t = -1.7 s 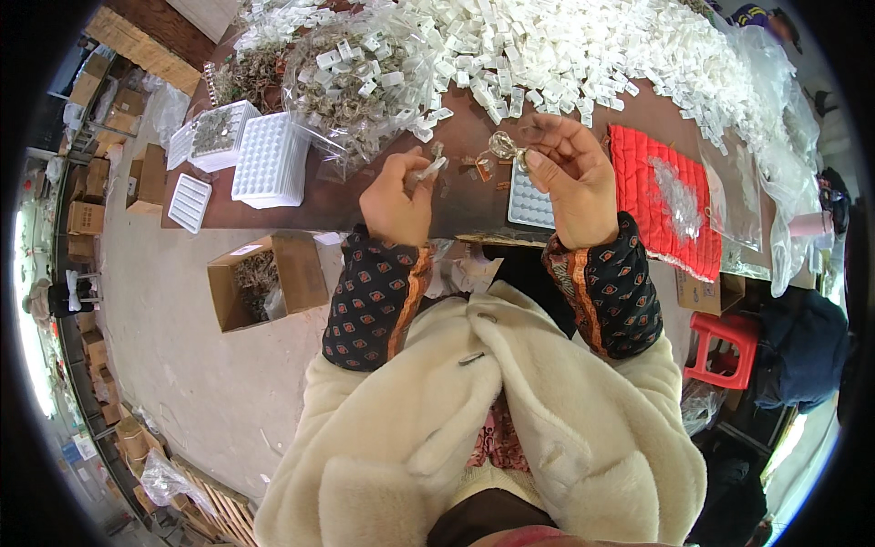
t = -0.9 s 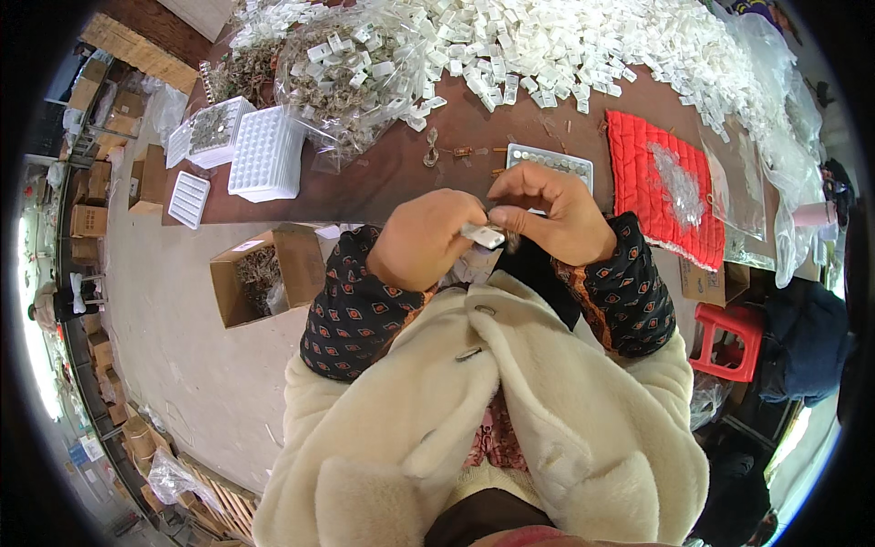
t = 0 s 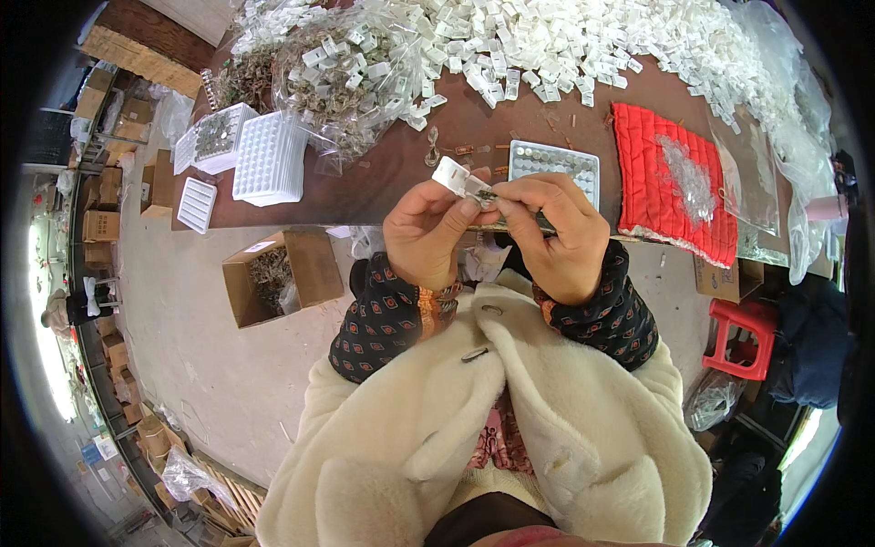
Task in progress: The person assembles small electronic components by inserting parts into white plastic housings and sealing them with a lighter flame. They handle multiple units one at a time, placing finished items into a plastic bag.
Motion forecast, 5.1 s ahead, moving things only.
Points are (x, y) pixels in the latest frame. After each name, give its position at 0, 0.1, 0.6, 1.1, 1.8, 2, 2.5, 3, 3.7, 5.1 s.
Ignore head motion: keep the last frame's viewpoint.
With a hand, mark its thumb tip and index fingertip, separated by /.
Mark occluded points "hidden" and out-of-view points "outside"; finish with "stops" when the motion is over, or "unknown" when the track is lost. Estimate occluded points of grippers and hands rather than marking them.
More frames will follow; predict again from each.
coiled LED wire string: (488, 197) (486, 198) (471, 205) (476, 208) (481, 222) hidden hidden hidden hidden (540, 199)
left hand: (467, 203)/(464, 179) (469, 207)/(465, 183) (462, 216)/(446, 194) (462, 210)/(444, 193) (456, 201)/(456, 179) (458, 200)/(457, 176) (451, 199)/(450, 176) (447, 199)/(451, 177) (450, 209)/(452, 192) (435, 120)/(430, 114)
right hand: (509, 203)/(508, 189) (509, 204)/(505, 189) (494, 219)/(487, 199) (485, 222)/(478, 198) (495, 210)/(483, 193) (493, 208)/(481, 193) (490, 222)/(476, 194) (488, 223)/(473, 198) (491, 228)/(473, 212) (547, 209)/(544, 196)

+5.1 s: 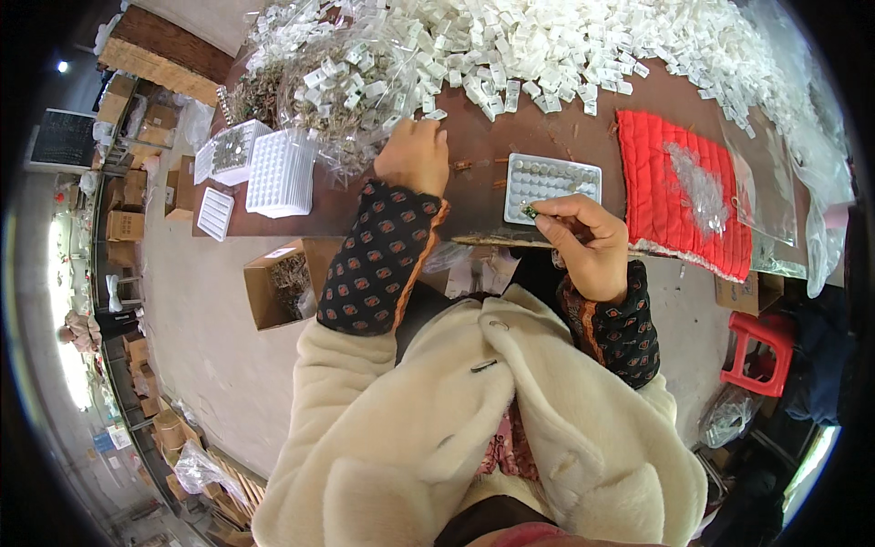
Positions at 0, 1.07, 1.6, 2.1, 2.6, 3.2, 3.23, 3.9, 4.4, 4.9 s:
white hinged plastic battery housing: hidden (466, 210) (454, 225) (447, 218) (444, 218) (450, 211) (453, 211) (489, 201) (514, 200) (511, 210)
coiled LED wire string: (533, 213) (519, 273) (510, 292) (466, 266) (473, 269) (473, 277) (473, 278) (508, 262) (524, 258) (519, 267)
left hand: (436, 135)/(430, 129) (474, 231)/(474, 203) (464, 255)/(449, 229) (453, 253)/(435, 233) (460, 247)/(435, 231) (448, 237)/(439, 220) (451, 236)/(444, 219) (477, 219)/(479, 205) (497, 214)/(502, 199) (497, 220)/(498, 207)
right hand: (541, 224)/(537, 210) (515, 236)/(507, 220) (492, 257)/(478, 239) (478, 265)/(470, 241) (480, 256)/(477, 235) (478, 260)/(473, 238) (482, 259)/(475, 239) (578, 192)/(576, 182) (570, 207)/(568, 191) (535, 228)/(523, 206)

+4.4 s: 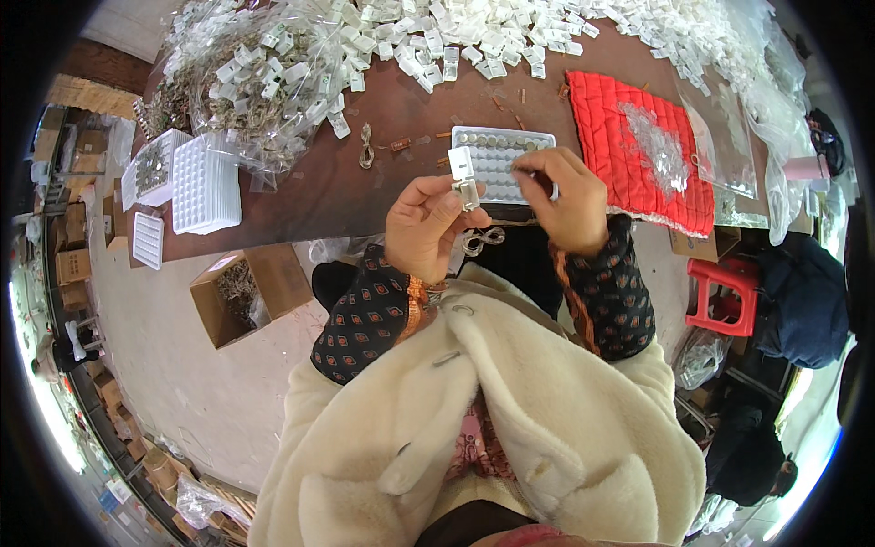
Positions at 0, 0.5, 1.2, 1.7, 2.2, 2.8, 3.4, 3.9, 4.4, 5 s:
white hinged plastic battery housing: (463, 178) (462, 191) (464, 177) (446, 189) (454, 214) (441, 227) (450, 211) (452, 210) (463, 224) (448, 225)
coiled LED wire string: (481, 241) (478, 253) (486, 242) (468, 259) (456, 282) (461, 293) (465, 264) (469, 257) (455, 276) (438, 265)
left hand: (446, 196)/(450, 178) (448, 204)/(447, 188) (451, 196)/(452, 182) (433, 208)/(440, 199) (430, 226)/(441, 219) (408, 222)/(444, 203) (424, 203)/(445, 208) (431, 209)/(444, 205) (444, 224)/(450, 208) (431, 224)/(429, 205)
right hand: (525, 179)/(522, 162) (493, 209)/(479, 187) (534, 162)/(531, 151) (474, 222)/(466, 202) (462, 209)/(456, 195) (458, 239)/(443, 231) (627, 149)/(631, 138) (624, 148)/(622, 140) (485, 221)/(480, 208) (467, 222)/(465, 214)

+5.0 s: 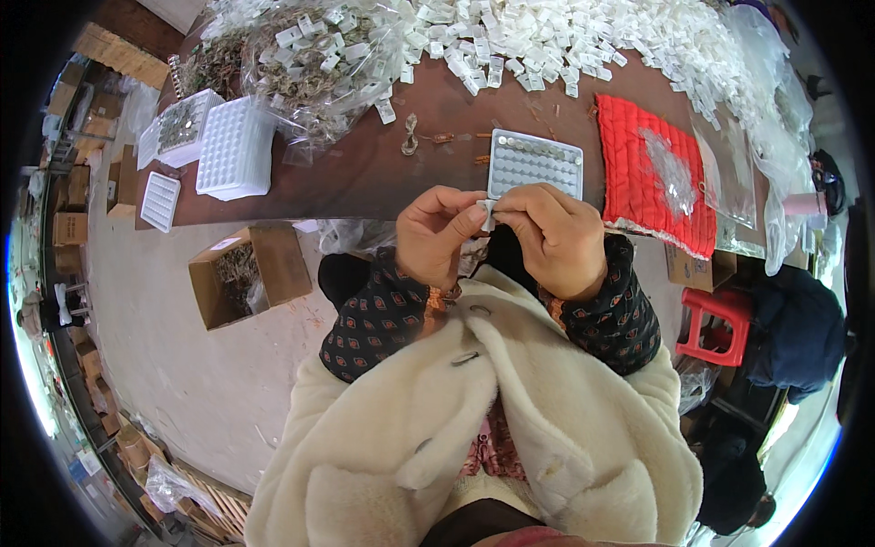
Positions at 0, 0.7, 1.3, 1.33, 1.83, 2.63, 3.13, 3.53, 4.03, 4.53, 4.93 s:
white hinged plastic battery housing: (488, 215) (301, 123) hidden hidden hidden hidden hidden hidden hidden hidden hidden
white hinged plastic battery housing: hidden hidden hidden hidden hidden (441, 112) (461, 173) (451, 183) (438, 185) (449, 194) (444, 181)
coiled LED wire string: (410, 134) (423, 107) (463, 214) (466, 212) (562, 196) (491, 118) (496, 224) (489, 251) (478, 264) (467, 249) (466, 251)
left hand: (471, 212)/(471, 195) (338, 90)/(328, 69) (446, 192)/(450, 179) (450, 189)/(454, 177) (448, 78)/(461, 60) (445, 122)/(442, 99) (442, 199)/(441, 170) (451, 215)/(441, 183) (445, 221)/(426, 194) (449, 223)/(431, 206) (433, 203)/(431, 190)
right hand: (507, 214)/(507, 205) (456, 133)/(449, 123) (485, 208)/(484, 176) (486, 209)/(483, 178) (564, 175)/(564, 162) (487, 99)/(481, 90) (486, 189)/(480, 173) (486, 212)/(479, 194) (471, 232)/(463, 209) (480, 227)/(492, 209) (465, 226)/(484, 206)

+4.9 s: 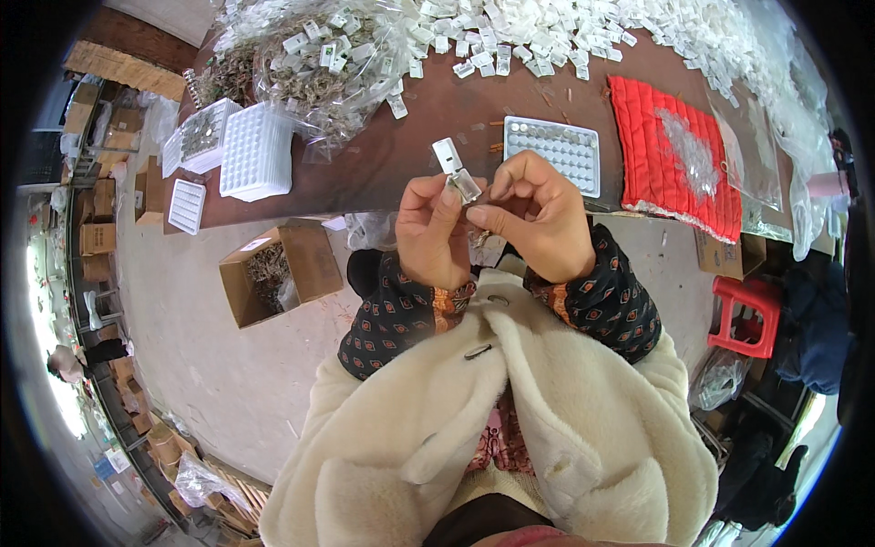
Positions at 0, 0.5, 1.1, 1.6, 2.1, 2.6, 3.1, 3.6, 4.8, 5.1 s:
white hinged plastic battery housing: (455, 170) (464, 163) (487, 160) (501, 161) (504, 159) (506, 162) (503, 163) (519, 165) stops
coiled LED wire string: (480, 238) (504, 212) (495, 221) (503, 220) (509, 219) (512, 220) (504, 223) (506, 226) (498, 225) (496, 226)
left hand: (445, 192)/(444, 179) (451, 177)/(463, 173) (472, 175)/(477, 163) (488, 181)/(491, 165) (490, 176)/(496, 166) (491, 176)/(497, 165) (487, 176)/(494, 164) (506, 177)/(509, 168) stops
right hand: (477, 212)/(495, 192) (537, 188)/(535, 177) (575, 140)/(571, 127) (532, 183)/(518, 164) (529, 189)/(516, 167) (583, 154)/(581, 140) (558, 154)/(553, 140) (531, 181)/(531, 168) (531, 192)/(529, 179) (525, 191)/(527, 177)

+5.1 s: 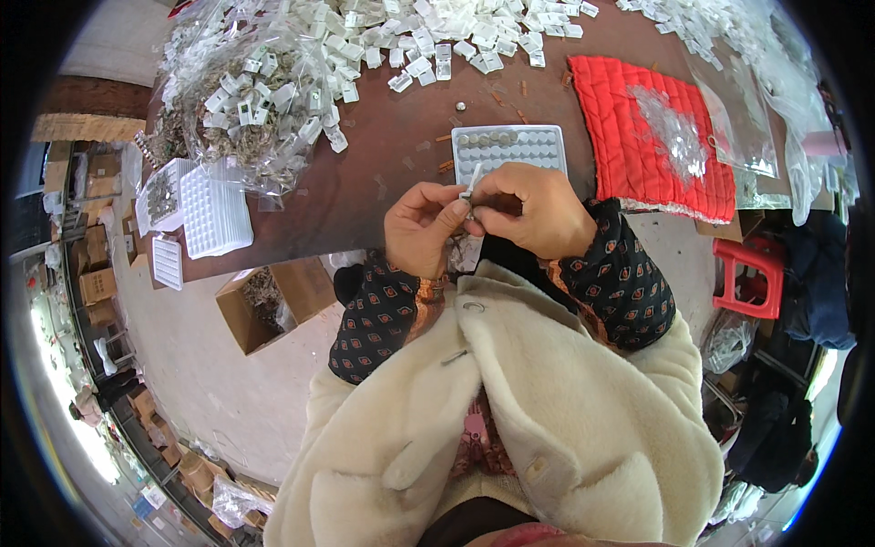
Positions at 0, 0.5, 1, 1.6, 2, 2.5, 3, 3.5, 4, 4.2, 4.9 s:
white hinged plastic battery housing: (472, 190) (458, 180) (447, 178) (445, 181) (440, 187) (429, 172) (426, 172) (424, 178) (437, 197) (429, 192) (430, 223)
coiled LED wire string: (455, 253) (455, 247) (451, 245) (456, 244) (453, 247) (443, 243) (440, 239) (437, 248) (438, 270) (442, 264) (440, 282)
silver button battery: (459, 105) (459, 105) (459, 105) (459, 105) (459, 105) (459, 105) (451, 136) (440, 179) hidden hidden hidden
left hand: (461, 205)/(459, 189) (438, 194)/(444, 181) (427, 194)/(439, 180) (435, 203)/(432, 183) (432, 207)/(428, 188) (416, 195)/(420, 180) (411, 190)/(418, 176) (407, 198)/(414, 183) (422, 216)/(424, 204) (416, 211)/(419, 197) (414, 217)/(431, 202)
right hand: (482, 211)/(482, 196) (508, 196)/(503, 182) (524, 178)/(518, 160) (474, 190)/(465, 178) (470, 198)/(461, 186) (466, 191)/(445, 172) (471, 104)/(468, 94) (463, 183)/(447, 165) (457, 212)/(447, 200) (451, 231)/(440, 210) (452, 236)/(435, 231)

